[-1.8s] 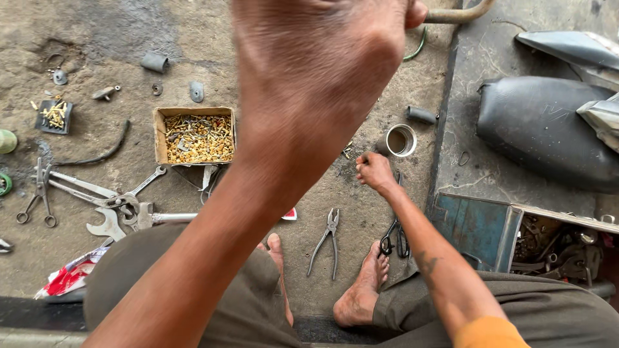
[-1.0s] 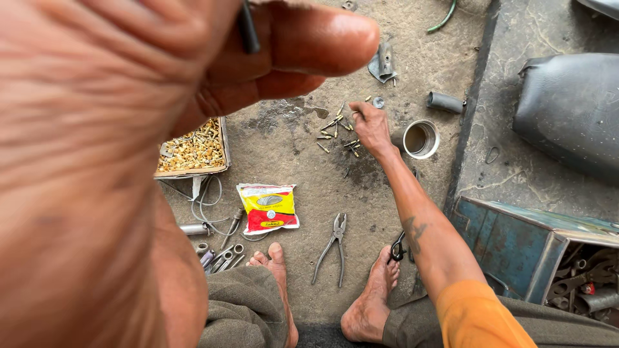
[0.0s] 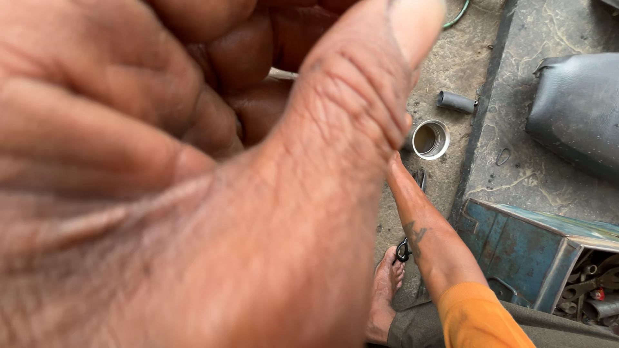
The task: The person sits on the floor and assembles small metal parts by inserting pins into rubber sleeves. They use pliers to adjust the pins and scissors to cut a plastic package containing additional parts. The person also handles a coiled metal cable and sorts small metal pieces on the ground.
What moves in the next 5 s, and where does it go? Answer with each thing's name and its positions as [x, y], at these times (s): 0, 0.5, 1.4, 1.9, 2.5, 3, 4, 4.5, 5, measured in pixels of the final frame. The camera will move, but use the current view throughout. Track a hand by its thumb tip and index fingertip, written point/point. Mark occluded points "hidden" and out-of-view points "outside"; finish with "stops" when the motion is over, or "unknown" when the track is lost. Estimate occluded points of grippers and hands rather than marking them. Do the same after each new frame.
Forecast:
handful of small brass and black pins: [355, 143] [355, 143] [355, 143] [355, 143] [355, 143] [333, 148] [343, 154] [343, 157] [349, 167]
left hand: outside/[526, 7] [396, 19]/[403, 27] [424, 90]/[432, 97] [429, 89]/[435, 91] [310, 76]/[321, 76] [312, 125]/[317, 140] [331, 131]/[321, 135] [335, 135]/[319, 132] [326, 133]/[325, 139]
right hand: [350, 132]/[363, 109] [329, 132]/[326, 106] [332, 131]/[348, 111] [317, 149]/[328, 129] [329, 149]/[330, 129] [338, 156]/[337, 145] [352, 160]/[360, 149] [356, 158]/[360, 150] [358, 152]/[354, 151]

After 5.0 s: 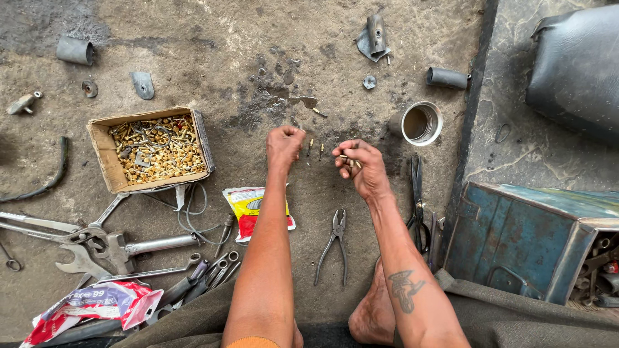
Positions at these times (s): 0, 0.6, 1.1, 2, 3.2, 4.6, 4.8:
handful of small brass and black pins: [337, 157] [324, 148] [314, 138] [283, 165] [340, 164] hidden hidden
left hand: [307, 123]/[306, 129] [310, 128]/[314, 128] [319, 132]/[311, 133] [283, 127]/[294, 141] [324, 123]/[339, 121] outside outside
right hand: [342, 140]/[339, 140] [322, 128]/[326, 123] [310, 103]/[318, 103] [359, 156]/[359, 151] [338, 160]/[342, 156] [321, 181]/[308, 149] [334, 177]/[323, 156]

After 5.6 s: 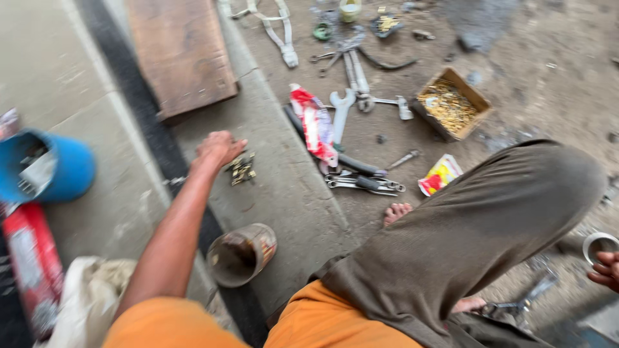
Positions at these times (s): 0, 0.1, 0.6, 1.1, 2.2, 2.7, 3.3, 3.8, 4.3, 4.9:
thin grey metal cable: [499, 143] [499, 143] [499, 143] [499, 143] [490, 170] [559, 174] outside outside outside outside
cardboard box of brass parts: [451, 103] [451, 103] [451, 103] [450, 105] [433, 108] stops
left hand: [249, 139]/[235, 141] [255, 131]/[244, 130] [423, 105]/[418, 124] [440, 108]/[429, 113] [457, 188]/[465, 185] [526, 182]/[528, 186] outside outside outside outside
right hand: [606, 258]/[601, 253] outside outside [576, 309]/[574, 311] [481, 208]/[486, 202] [527, 185]/[533, 170] outside outside outside outside

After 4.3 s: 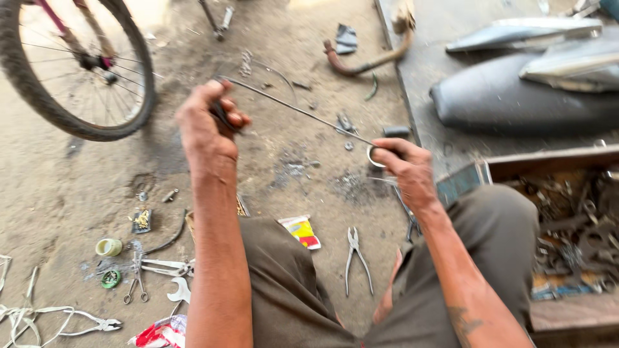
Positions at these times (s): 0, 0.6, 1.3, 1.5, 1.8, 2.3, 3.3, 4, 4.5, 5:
thin grey metal cable: [295, 109] [383, 132] [351, 188] [347, 180] [359, 178] [309, 130] [358, 174] [310, 136] [345, 152] [343, 175]
left hand: [215, 85]/[223, 86] [272, 148]/[277, 156] [339, 167]/[347, 173] [338, 162]/[345, 170] [352, 172]/[355, 181] [288, 112]/[298, 119] [353, 170]/[350, 182] [289, 114]/[299, 124] [344, 144]/[344, 151] [352, 158]/[350, 168]
right hand: [379, 153]/[375, 145] [498, 115]/[499, 113] [357, 161]/[356, 153] [384, 145]/[383, 140] [414, 139]/[416, 132] [366, 178]/[363, 170] [392, 158]/[389, 152] [382, 157]/[383, 150] [336, 180]/[328, 175] [374, 179]/[367, 168]

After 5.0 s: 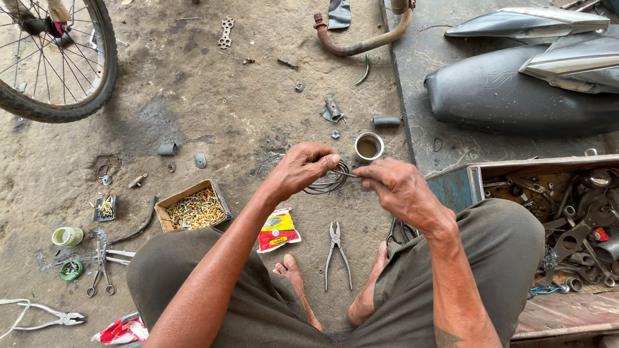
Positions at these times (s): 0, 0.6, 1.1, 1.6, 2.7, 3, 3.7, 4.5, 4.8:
thin grey metal cable: [328, 177] [344, 186] [338, 169] [337, 163] [341, 165] [340, 150] [344, 177] [349, 186] [348, 179]
left hand: [339, 159]/[336, 168] [349, 168]/[355, 177] [339, 150]/[338, 150] [332, 145]/[332, 138] [335, 149]/[337, 155] [332, 142]/[337, 150] [352, 166]/[354, 168] [354, 168]/[365, 147] [349, 161]/[351, 157]
right hand: [362, 184]/[355, 171] [351, 166]/[344, 160] [360, 160]/[346, 166] [346, 170]/[337, 168] [371, 161]/[364, 154] [346, 165]/[339, 156] [365, 159]/[360, 149] [359, 174]/[352, 158] [363, 167]/[352, 155]

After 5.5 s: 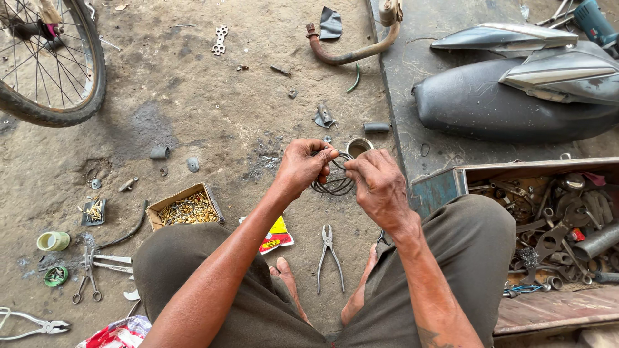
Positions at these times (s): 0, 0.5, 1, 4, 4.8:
thin grey metal cable: [335, 174] [351, 185] [346, 179] outside [352, 198]
left hand: [336, 152]/[337, 155] [351, 180]/[356, 169] [346, 161]/[351, 163] unknown
right hand: [346, 171]/[348, 164] [377, 155]/[380, 153] [356, 166]/[349, 165] outside [371, 188]/[372, 171]

